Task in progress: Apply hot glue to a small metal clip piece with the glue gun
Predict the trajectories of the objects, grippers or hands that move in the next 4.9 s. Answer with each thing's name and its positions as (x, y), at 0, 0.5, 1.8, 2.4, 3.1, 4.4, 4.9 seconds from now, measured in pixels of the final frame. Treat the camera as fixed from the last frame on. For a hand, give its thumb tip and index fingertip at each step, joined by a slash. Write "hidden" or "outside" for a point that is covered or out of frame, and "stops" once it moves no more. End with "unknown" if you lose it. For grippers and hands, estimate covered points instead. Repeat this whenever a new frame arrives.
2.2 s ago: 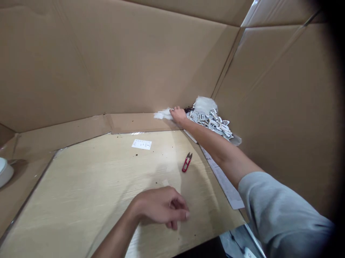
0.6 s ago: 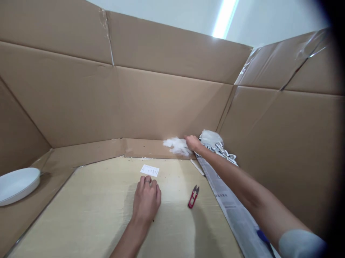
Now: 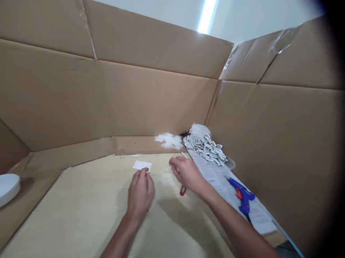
white cotton wad: hidden hidden hidden hidden (185, 135) (169, 192) (174, 195)
thin white gauze sheet: (168, 181) (168, 217) hidden (174, 215) stops
left hand: (148, 174)/(150, 171) (160, 178)/(162, 187) (154, 178)/(155, 184) (152, 177)/(154, 186) (158, 178)/(159, 185) (172, 190)/(170, 180) (173, 197)/(177, 189)
right hand: (176, 167)/(173, 168) (169, 227)/(170, 216) unknown

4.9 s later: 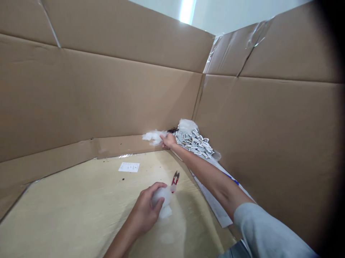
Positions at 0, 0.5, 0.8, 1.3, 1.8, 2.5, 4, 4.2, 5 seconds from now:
blue hot glue gun: (236, 182) (236, 182) (236, 182) (236, 182) (236, 182) (233, 181) (201, 186) (200, 188) (196, 190)
small silver metal clip piece: hidden hidden hidden hidden (181, 171) (138, 176) hidden (141, 180) (143, 181)
white cotton wad: (162, 196) (165, 203) (162, 213) stops
left hand: (162, 196)/(166, 187) (165, 203)/(170, 193) (163, 202)/(169, 198) (158, 194)/(163, 193) (168, 189)/(166, 179) (146, 177)/(139, 174) unknown
right hand: (160, 136)/(163, 139) (196, 146)/(199, 144) (200, 146)/(203, 144) (205, 147)/(205, 143) (178, 167)/(177, 159) (235, 201)/(233, 191) (199, 196)/(200, 196) (202, 198)/(204, 197) (176, 164)/(176, 166)

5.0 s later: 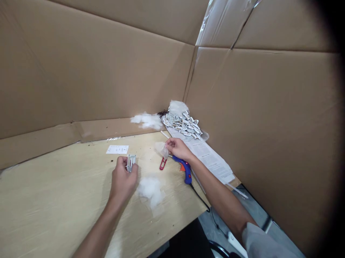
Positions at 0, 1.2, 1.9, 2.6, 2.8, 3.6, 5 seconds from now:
blue hot glue gun: (185, 168) (185, 168) (186, 160) (185, 159) (185, 160) (190, 161) (195, 167)
small silver metal clip piece: (131, 163) (131, 164) (179, 167) (180, 168) (178, 169) (182, 173) (185, 177)
translucent gauze scrap: (161, 149) (162, 146) (167, 139) (176, 129) (173, 129) (178, 135) hidden
left hand: (135, 164)/(130, 164) (135, 165)/(130, 167) (192, 173)/(182, 173) (189, 172)/(187, 174) (188, 172)/(186, 174) (192, 175)/(188, 181) (195, 180)/(194, 178)

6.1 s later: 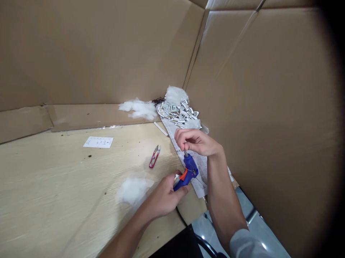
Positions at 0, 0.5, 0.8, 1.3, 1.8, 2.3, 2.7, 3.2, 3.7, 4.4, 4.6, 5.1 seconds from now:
blue hot glue gun: (189, 169) (193, 172) (192, 171) (192, 172) (194, 171) (188, 164) (175, 150) (143, 137) (142, 147) (140, 154) (140, 154) (139, 158)
small silver metal clip piece: (177, 177) (179, 180) (179, 181) (178, 182) (176, 185) (172, 181) (160, 175) (92, 180) (98, 191) (80, 209) stops
left hand: (190, 185)/(188, 183) (193, 188)/(190, 186) (193, 187)/(190, 185) (192, 189)/(189, 186) (195, 191)/(189, 188) (194, 183)/(188, 179) (183, 169)/(175, 168) (114, 163)/(110, 168) (110, 170)/(110, 167) (104, 164)/(105, 163) (104, 169)/(101, 167) (105, 179)/(100, 175)
right hand: (184, 150)/(183, 152) (185, 152)/(189, 155) (190, 154)/(188, 153) (192, 155)/(194, 154) (191, 153)/(192, 152) (190, 152)/(195, 156) (174, 165)/(166, 159) (144, 146)/(144, 147) (143, 154)/(142, 152) (137, 161)/(143, 161) (138, 161)/(143, 161) (139, 164)/(141, 164)

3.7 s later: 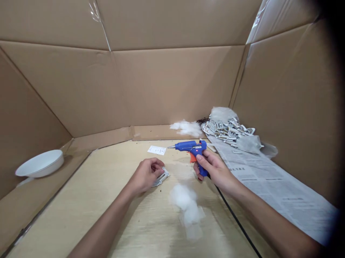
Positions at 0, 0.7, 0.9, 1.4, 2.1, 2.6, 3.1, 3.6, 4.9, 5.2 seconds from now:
blue hot glue gun: (194, 150) (192, 157) (192, 156) (191, 160) (191, 159) (193, 158) (202, 150) (198, 160) (197, 158) (204, 153)
left hand: (165, 169)/(164, 168) (165, 157)/(164, 159) (166, 160)/(163, 160) (168, 167)/(162, 166) (167, 163)/(162, 163) (167, 161)/(161, 161) (172, 169)/(168, 168) (178, 184)/(175, 186) (185, 168)/(178, 173) (167, 158)/(167, 165)
right hand: (196, 154)/(192, 157) (191, 160)/(193, 166) (191, 160)/(194, 166) (193, 163)/(192, 167) (188, 164)/(187, 168) (188, 166)/(190, 166) (194, 156)/(198, 159) (186, 170)/(188, 170) (183, 173)/(186, 168) (188, 164)/(192, 164)

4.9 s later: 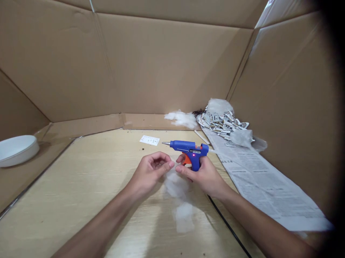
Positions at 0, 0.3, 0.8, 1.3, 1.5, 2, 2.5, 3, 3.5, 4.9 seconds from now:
blue hot glue gun: (191, 150) (199, 145) (197, 146) (194, 151) (192, 152) (193, 155) (191, 154) stops
small silver metal clip piece: (152, 167) (152, 167) (157, 157) (167, 166) (168, 168) (162, 168) (173, 169) (176, 166) (174, 165) (155, 157)
left hand: (179, 161)/(171, 165) (159, 150)/(159, 157) (159, 157)/(154, 160) (169, 161)/(162, 157) (171, 160)/(164, 156) (167, 152)/(168, 150) (176, 167)/(179, 156) (181, 169)/(178, 155) (180, 164)/(179, 160) (151, 158)/(155, 153)
right hand: (176, 165)/(179, 160) (182, 157)/(186, 156) (180, 158)/(184, 157) (180, 161)/(179, 156) (179, 162)/(178, 160) (178, 165)/(179, 162) (176, 166)/(180, 167) (179, 164)/(181, 162) (178, 164)/(183, 166) (180, 162)/(186, 164)

